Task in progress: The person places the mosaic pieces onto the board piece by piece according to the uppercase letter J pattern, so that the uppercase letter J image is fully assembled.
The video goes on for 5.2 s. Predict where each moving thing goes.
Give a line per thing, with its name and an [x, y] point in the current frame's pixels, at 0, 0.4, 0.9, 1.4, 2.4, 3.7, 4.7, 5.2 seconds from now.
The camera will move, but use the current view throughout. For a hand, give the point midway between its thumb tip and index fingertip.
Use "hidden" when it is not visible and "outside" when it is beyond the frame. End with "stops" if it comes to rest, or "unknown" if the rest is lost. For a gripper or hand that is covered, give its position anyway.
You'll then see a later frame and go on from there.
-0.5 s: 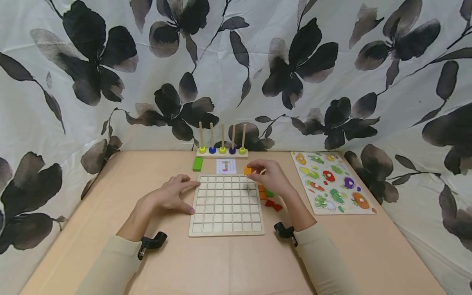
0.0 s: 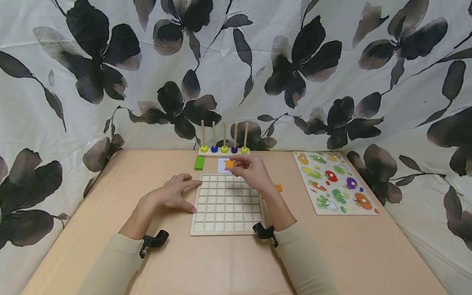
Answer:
orange square tile: [229, 165] [224, 167] [223, 173] [223, 180] [222, 185] stops
right hand: [228, 165] [222, 167] [221, 174] [220, 182] [219, 185] [223, 178] [252, 165] [263, 168]

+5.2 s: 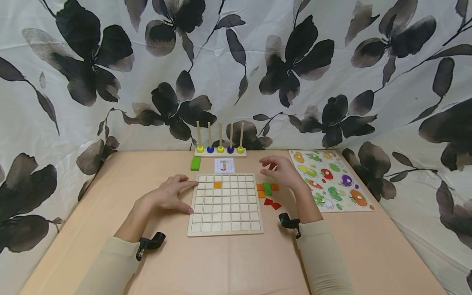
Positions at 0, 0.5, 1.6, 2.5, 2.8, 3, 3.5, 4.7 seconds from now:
green square tile: [267, 186] [267, 186] [266, 186] [267, 186] [267, 186] [267, 185] [262, 182] [235, 172]
right hand: [259, 167] [263, 179] [262, 185] [263, 184] [264, 183] [264, 182] [260, 177] [235, 172]

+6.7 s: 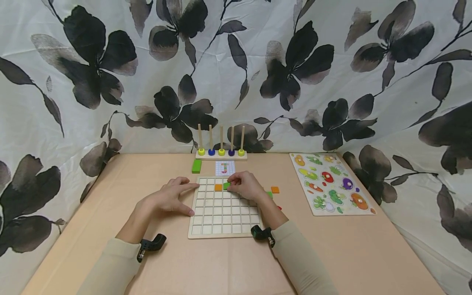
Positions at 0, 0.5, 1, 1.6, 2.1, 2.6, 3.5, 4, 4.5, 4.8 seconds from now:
right hand: [226, 187] [226, 188] [226, 188] [226, 182] [231, 177] [242, 173] [257, 178] [257, 183] [258, 189] [257, 190]

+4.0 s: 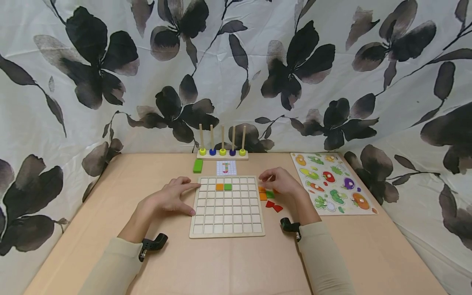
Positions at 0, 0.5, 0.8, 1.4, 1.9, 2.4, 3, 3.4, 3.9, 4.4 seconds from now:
orange square tile: [262, 189] [262, 189] [261, 190] [261, 190] [262, 189] [261, 188] [257, 183] [251, 181] [244, 180] [238, 182]
right hand: [258, 183] [259, 188] [259, 190] [259, 189] [258, 189] [258, 185] [254, 180] [250, 179] [243, 180] [238, 182]

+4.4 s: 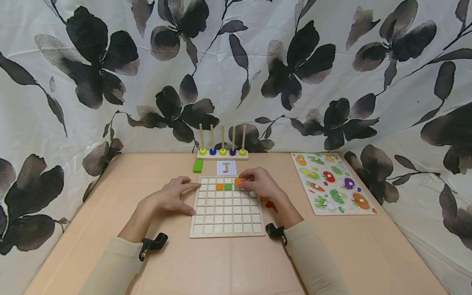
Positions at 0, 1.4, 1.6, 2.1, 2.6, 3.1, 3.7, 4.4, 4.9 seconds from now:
right hand: [238, 182] [237, 187] [237, 187] [236, 188] [236, 188] [235, 188] [235, 183] [244, 178] [256, 176]

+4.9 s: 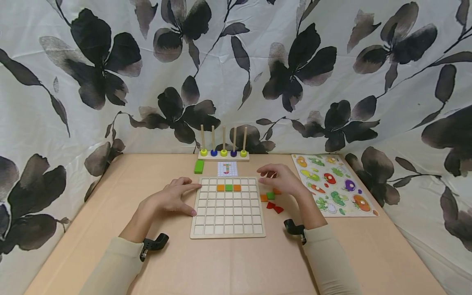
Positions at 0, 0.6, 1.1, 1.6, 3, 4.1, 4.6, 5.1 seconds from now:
orange square tile: [277, 191] [277, 191] [277, 191] [277, 191] [276, 190] [257, 179] [249, 181] [235, 181]
right hand: [257, 177] [268, 179] [271, 187] [273, 191] [273, 190] [256, 179] [248, 181] [234, 181]

